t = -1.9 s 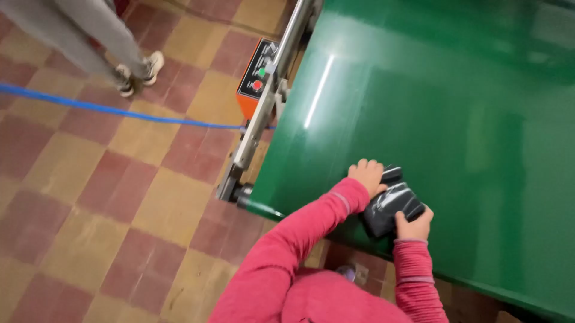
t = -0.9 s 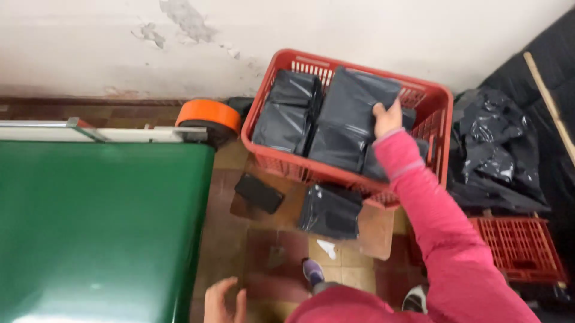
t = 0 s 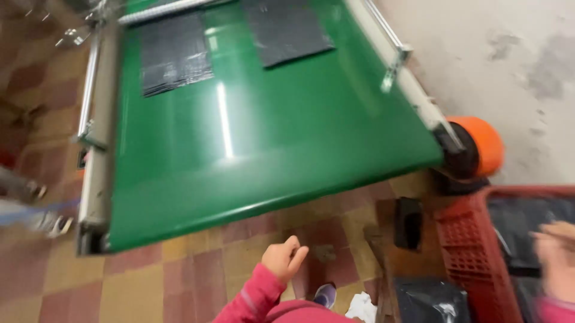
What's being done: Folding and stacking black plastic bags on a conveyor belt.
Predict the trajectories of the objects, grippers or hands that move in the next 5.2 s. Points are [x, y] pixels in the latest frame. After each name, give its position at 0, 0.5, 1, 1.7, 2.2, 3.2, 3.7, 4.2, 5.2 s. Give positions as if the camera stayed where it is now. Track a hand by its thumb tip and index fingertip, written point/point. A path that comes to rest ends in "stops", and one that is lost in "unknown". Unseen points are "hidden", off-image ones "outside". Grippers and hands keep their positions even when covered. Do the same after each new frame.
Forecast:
glossy black plastic bag: [175, 52] [175, 52] [159, 132] [99, 189] [162, 194] [129, 195] [168, 211] [216, 210] [199, 177]
matte black plastic bag: [286, 29] [286, 29] [286, 29] [286, 29] [286, 29] [286, 29] [286, 29] [286, 29] [308, 107]
left hand: [306, 249]/[296, 252] [172, 200]/[163, 194] [161, 184]/[148, 158] [86, 284]/[86, 278] [101, 191]/[104, 187] [72, 216]/[90, 210] [157, 253]/[156, 250] [196, 211]/[189, 216] [275, 109]/[275, 104]
right hand: [546, 244]/[552, 237] [239, 216]/[241, 204] [223, 184]/[226, 189] [207, 254]/[189, 242] [168, 143]/[179, 141] [178, 191]/[167, 186] [175, 258]/[161, 244] [237, 215]/[231, 220] [358, 120]/[370, 103]

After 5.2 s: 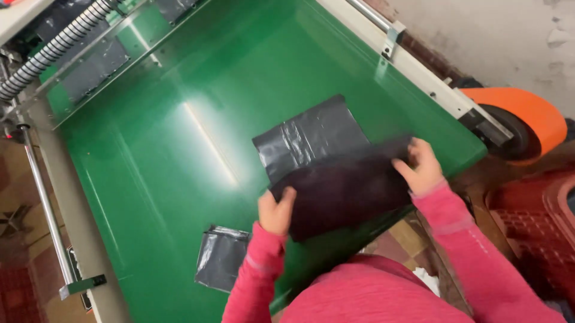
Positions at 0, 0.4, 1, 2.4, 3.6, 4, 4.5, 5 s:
glossy black plastic bag: [223, 258] [223, 258] [223, 258] [223, 258] [223, 258] [404, 267] outside hidden
matte black plastic bag: [331, 175] [331, 176] [326, 186] [342, 186] [235, 240] [379, 232] outside hidden
left hand: [290, 188]/[288, 179] [272, 153]/[262, 153] [248, 194]/[277, 182] [294, 225]/[288, 222] [216, 244]/[205, 239] outside outside [322, 322]/[317, 317]
right hand: [395, 163]/[406, 137] [340, 118]/[345, 97] [357, 179]/[352, 175] [334, 209]/[334, 200] [228, 259]/[238, 223] [448, 289]/[452, 295] outside [479, 314]/[509, 305]

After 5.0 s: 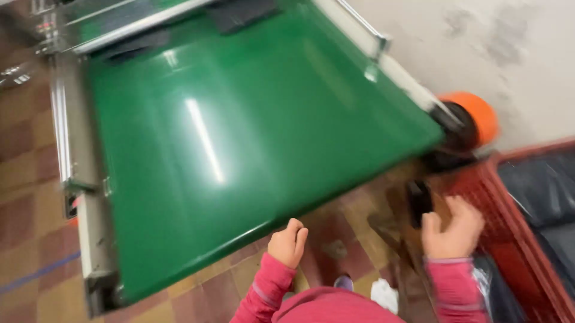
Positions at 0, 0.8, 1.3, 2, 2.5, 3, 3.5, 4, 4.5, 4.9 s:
glossy black plastic bag: [135, 43] [135, 43] [110, 153] [102, 174] [124, 194] [163, 222] [183, 217] [175, 220] [209, 227] [228, 246]
left hand: [303, 228]/[299, 226] [135, 198]/[127, 188] [142, 227]/[144, 216] [135, 268]/[133, 259] [138, 291]/[136, 279] [95, 216]/[95, 214] [120, 194]/[109, 192] [77, 223]/[115, 212] [164, 268]/[159, 272] [182, 232]/[187, 248]
right hand: [430, 214]/[451, 198] [256, 225]/[257, 222] [241, 217]/[242, 222] [199, 232]/[215, 216] [213, 255]/[206, 246] [196, 184]/[199, 178] [180, 169]/[182, 158] [189, 218]/[180, 212] [192, 262]/[175, 244] [234, 247]/[230, 242]

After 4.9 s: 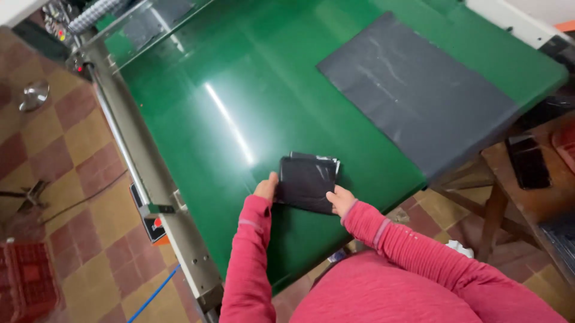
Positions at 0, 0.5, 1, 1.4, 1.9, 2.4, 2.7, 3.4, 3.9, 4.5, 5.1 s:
glossy black plastic bag: [307, 183] [290, 200] [270, 170] [270, 170] [270, 170] [270, 170] [270, 170] [270, 170] [270, 170] [308, 121] [308, 129]
matte black plastic bag: [418, 97] [418, 97] [441, 105] [396, 74] [389, 69] [390, 71] [394, 65] [400, 99] [412, 94] [299, 122] [311, 133]
left hand: [274, 173]/[279, 189] [366, 201]/[352, 181] [452, 184]/[471, 171] [340, 58]/[340, 59] [339, 50]/[321, 46] [313, 72]/[342, 67] [366, 106]/[359, 81] [373, 73]/[373, 91] [389, 95]/[376, 90] [277, 111]/[264, 106] [308, 129]/[307, 116]
right hand: [325, 192]/[320, 187] [413, 222]/[404, 210] [497, 169]/[495, 156] [452, 25]/[453, 13] [395, 18]/[398, 2] [436, 71]/[430, 66] [439, 75]/[434, 69] [415, 120]/[411, 117] [418, 107]/[423, 97] [310, 129]/[314, 115] [320, 132]/[323, 102]

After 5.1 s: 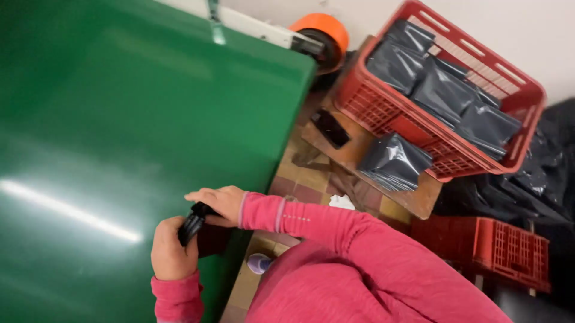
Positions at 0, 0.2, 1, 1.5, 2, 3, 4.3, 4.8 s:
glossy black plastic bag: [198, 226] [258, 190] [405, 28] hidden hidden hidden hidden hidden
matte black plastic bag: [201, 229] [264, 190] [405, 28] hidden hidden hidden hidden hidden
glossy black plastic bag: hidden hidden hidden [65, 247] [93, 305] [121, 305] [176, 295] [198, 255]
left hand: [193, 229]/[182, 219] [254, 184]/[247, 174] [285, 237]/[277, 233] [275, 253]/[258, 250] outside outside outside [214, 310]/[210, 312]
right hand: [207, 221]/[188, 197] [270, 178]/[266, 162] [421, 12]/[428, 3] [309, 182]/[305, 174] [230, 250]/[227, 255] [222, 217]/[221, 235] [207, 257]/[194, 263] [221, 310]/[199, 312]

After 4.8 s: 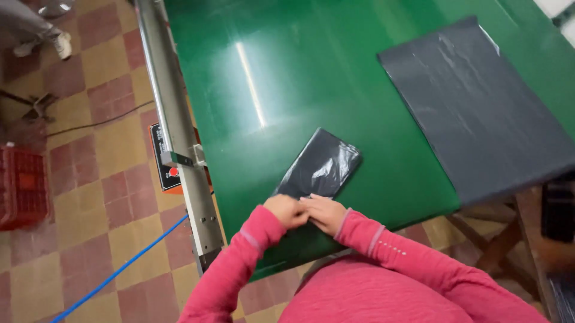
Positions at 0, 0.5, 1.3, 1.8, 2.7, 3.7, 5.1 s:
glossy black plastic bag: [316, 172] [319, 183] [292, 189] [292, 189] [292, 189] [292, 189] [351, 134]
matte black plastic bag: [472, 112] [472, 112] [483, 129] [427, 100] [423, 96] [452, 121] [378, 136]
left hand: [306, 215]/[302, 213] [306, 176]/[294, 186] [482, 203]/[501, 190] [374, 84]/[363, 90] [375, 108]/[361, 98] [430, 109]/[419, 103] [377, 133]/[379, 119]
right hand: [310, 219]/[300, 207] [352, 195]/[342, 196] [571, 162]/[573, 151] [462, 62]/[474, 46] [469, 114]/[462, 109] [463, 143]/[470, 144] [389, 137]/[403, 105]

